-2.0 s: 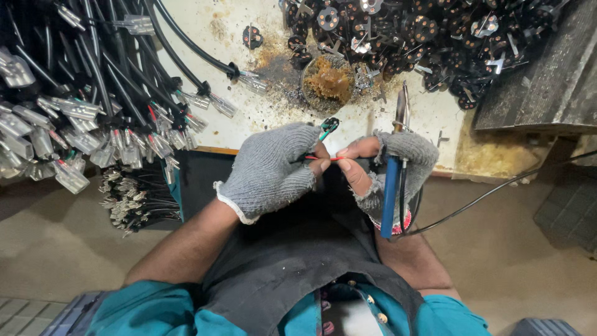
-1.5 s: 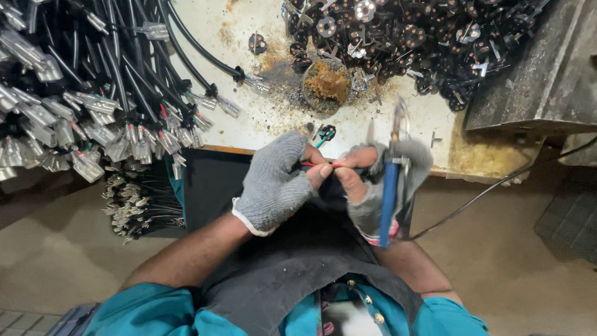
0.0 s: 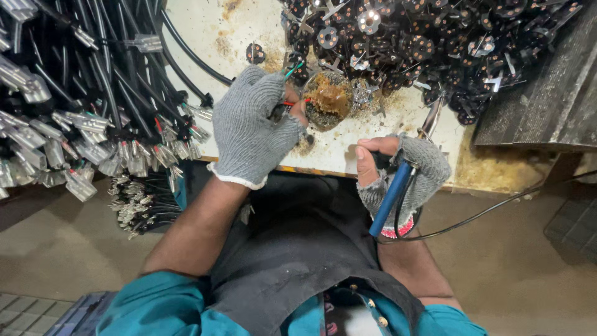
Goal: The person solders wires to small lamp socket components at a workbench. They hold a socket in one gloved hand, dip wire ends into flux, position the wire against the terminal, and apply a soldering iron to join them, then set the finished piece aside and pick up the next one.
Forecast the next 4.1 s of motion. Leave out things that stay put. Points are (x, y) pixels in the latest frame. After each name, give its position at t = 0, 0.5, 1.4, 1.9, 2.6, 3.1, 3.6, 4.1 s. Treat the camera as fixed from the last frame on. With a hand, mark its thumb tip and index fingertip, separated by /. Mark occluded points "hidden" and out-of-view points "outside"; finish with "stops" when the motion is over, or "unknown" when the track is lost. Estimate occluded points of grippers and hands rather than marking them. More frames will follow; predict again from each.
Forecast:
blue-handled soldering iron: (406, 169) (390, 178) (364, 179) (362, 175) (359, 177) (358, 177) (365, 208) (360, 208)
black cable with round socket attached: (282, 93) (291, 177) (316, 158) (318, 155) stops
left hand: (300, 110)/(288, 106) (295, 203)/(287, 192) (312, 168)/(306, 159) (316, 160)/(309, 154) (317, 159)/(309, 151) stops
right hand: (359, 146)/(373, 149) (341, 162)/(355, 153) (329, 162)/(334, 144) (329, 163)/(332, 144) (329, 160)/(333, 147) (329, 162)/(332, 147) (340, 198)/(347, 181) (339, 199)/(339, 185)

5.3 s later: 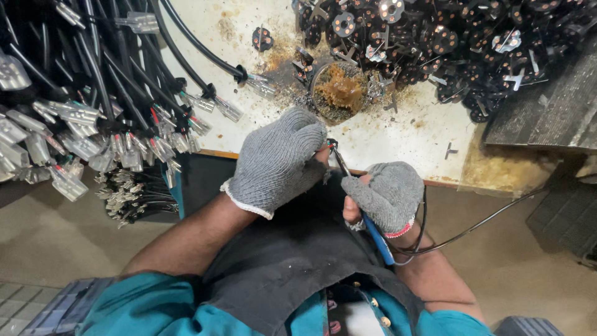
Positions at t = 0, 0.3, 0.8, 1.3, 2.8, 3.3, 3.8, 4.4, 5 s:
blue-handled soldering iron: (364, 207) (363, 207) (384, 189) (398, 167) (400, 167) (473, 138) (464, 128) (460, 132) (461, 136)
right hand: (341, 200)/(340, 189) (344, 197)/(343, 184) (361, 181)/(367, 168) (360, 156)/(391, 137) (362, 149)/(396, 140) (451, 108)/(480, 95) (441, 99)/(463, 98) (441, 105)/(465, 94) (433, 106)/(458, 97)

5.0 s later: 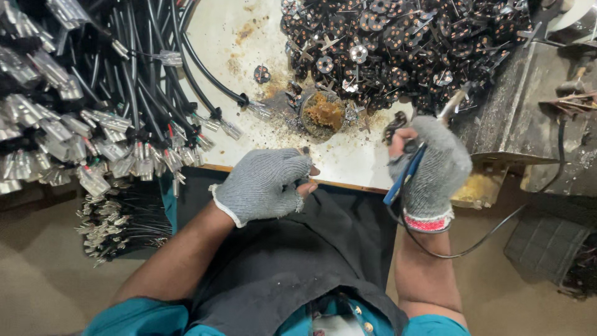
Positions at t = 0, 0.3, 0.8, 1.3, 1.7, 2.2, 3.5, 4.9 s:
blue-handled soldering iron: (420, 151) (406, 148) (377, 192) (369, 207) (370, 189) (365, 205) (389, 179) (366, 196)
black cable with colored wires and clear connectors: (190, 82) (190, 82) (190, 82) (190, 82) (190, 82) (190, 82) (190, 82) (241, 232)
round black lamp socket: (390, 133) (383, 130) (325, 173) (324, 167) (316, 168) (316, 170) (314, 170) (318, 163)
round black lamp socket: (399, 119) (388, 119) (333, 160) (336, 165) (327, 157) (380, 125) stops
left hand: (313, 189)/(312, 174) (313, 188)/(311, 175) (324, 192)/(320, 166) (313, 171)/(306, 163) (311, 175)/(305, 167) (314, 177)/(306, 170) (307, 177)/(315, 163) (243, 180)/(252, 124)
right hand: (396, 130)/(413, 121) (384, 132)/(399, 125) (336, 177)/(342, 176) (334, 180)/(341, 172) (331, 174)/(346, 157) (327, 179)/(342, 156) (356, 154)/(391, 150) (324, 187)/(345, 168)

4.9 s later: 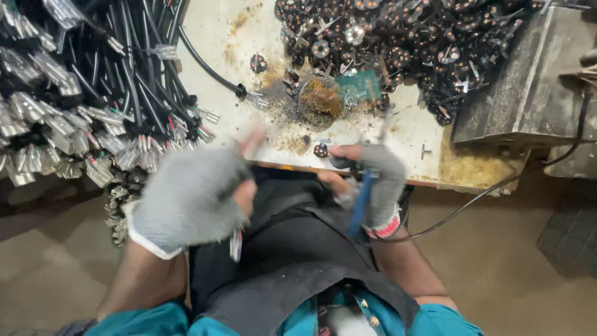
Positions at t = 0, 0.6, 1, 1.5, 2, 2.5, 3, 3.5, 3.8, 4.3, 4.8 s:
blue-handled soldering iron: (368, 182) (362, 205) (384, 208) (382, 226) (384, 213) (383, 221) (381, 214) (376, 200) (377, 213) (361, 167) (353, 170)
black cable with colored wires and clear connectors: (239, 219) (305, 195) (305, 192) (298, 196) (307, 190) (297, 196) (297, 197) (295, 196) (292, 190) (268, 117) (275, 114)
left hand: (241, 169)/(247, 112) (312, 210)/(309, 184) (311, 198)/(308, 190) (309, 205)/(319, 181) (314, 196)/(320, 185) (311, 208)/(321, 193) (315, 204)/(314, 194) (319, 209)/(308, 195) (315, 201)/(305, 191) (298, 116)/(289, 112) (302, 117)/(287, 106)
right hand: (324, 174)/(346, 154) (318, 197)/(323, 195) (333, 196)/(338, 191) (329, 211)/(336, 206) (333, 202)/(341, 195) (333, 206)/(341, 200) (331, 203)/(340, 197) (331, 202)/(338, 193) (328, 199)/(335, 193) (323, 151)/(342, 153) (317, 157)/(332, 150)

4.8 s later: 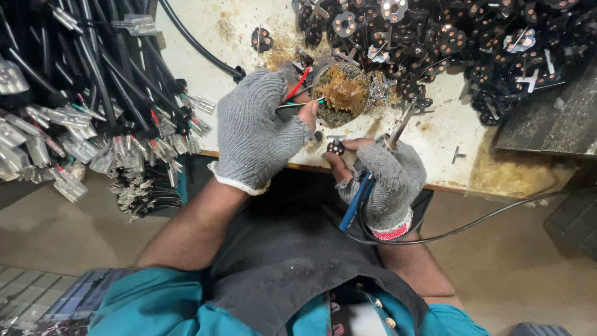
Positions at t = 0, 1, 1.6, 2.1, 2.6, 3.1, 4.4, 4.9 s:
blue-handled soldering iron: (371, 173) (382, 204) (368, 212) (370, 210) (375, 213) (366, 211) (403, 169) (405, 178)
black cable with colored wires and clear connectors: (282, 105) (323, 148) (325, 150) (327, 150) (327, 149) (329, 149) (330, 147) (315, 153)
left hand: (314, 109)/(298, 94) (329, 154)/(318, 145) (328, 159)/(317, 147) (327, 159)/(318, 148) (327, 159)/(320, 146) (326, 160)/(322, 144) (329, 153)/(320, 144) (323, 160)/(318, 146)
right hand: (330, 154)/(348, 148) (354, 199)/(368, 174) (351, 193)/(348, 187) (353, 194)/(351, 183) (355, 199)/(364, 184) (345, 199)/(347, 188) (353, 167)/(373, 151) (354, 160)/(364, 152)

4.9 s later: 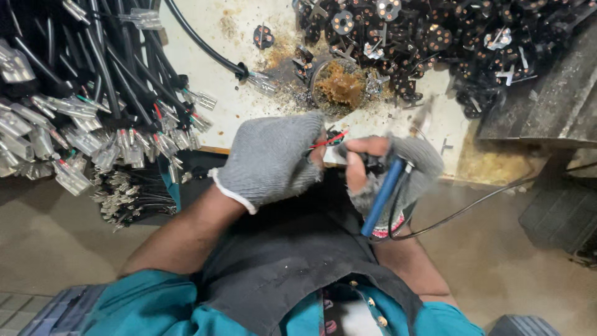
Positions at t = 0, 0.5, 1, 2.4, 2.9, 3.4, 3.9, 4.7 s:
blue-handled soldering iron: (397, 170) (401, 170) (402, 167) (398, 177) (393, 155) stops
black cable with colored wires and clear connectors: (313, 147) (332, 155) (324, 160) (320, 166) (282, 88) (285, 91) stops
round black lamp socket: (334, 137) (346, 134) (340, 128) (320, 122) (296, 47) (303, 51) stops
left hand: (321, 154)/(316, 140) (330, 164)/(327, 155) (322, 171)/(327, 158) (332, 175)/(325, 166) (303, 95)/(292, 91) (309, 99)/(296, 94) (310, 98)/(298, 92) (313, 95)/(298, 90)
right hand: (349, 154)/(358, 146) (346, 156)/(354, 158) (348, 165)/(399, 145) (346, 169)/(376, 160) (354, 135)/(366, 136) (353, 137)/(359, 139) stops

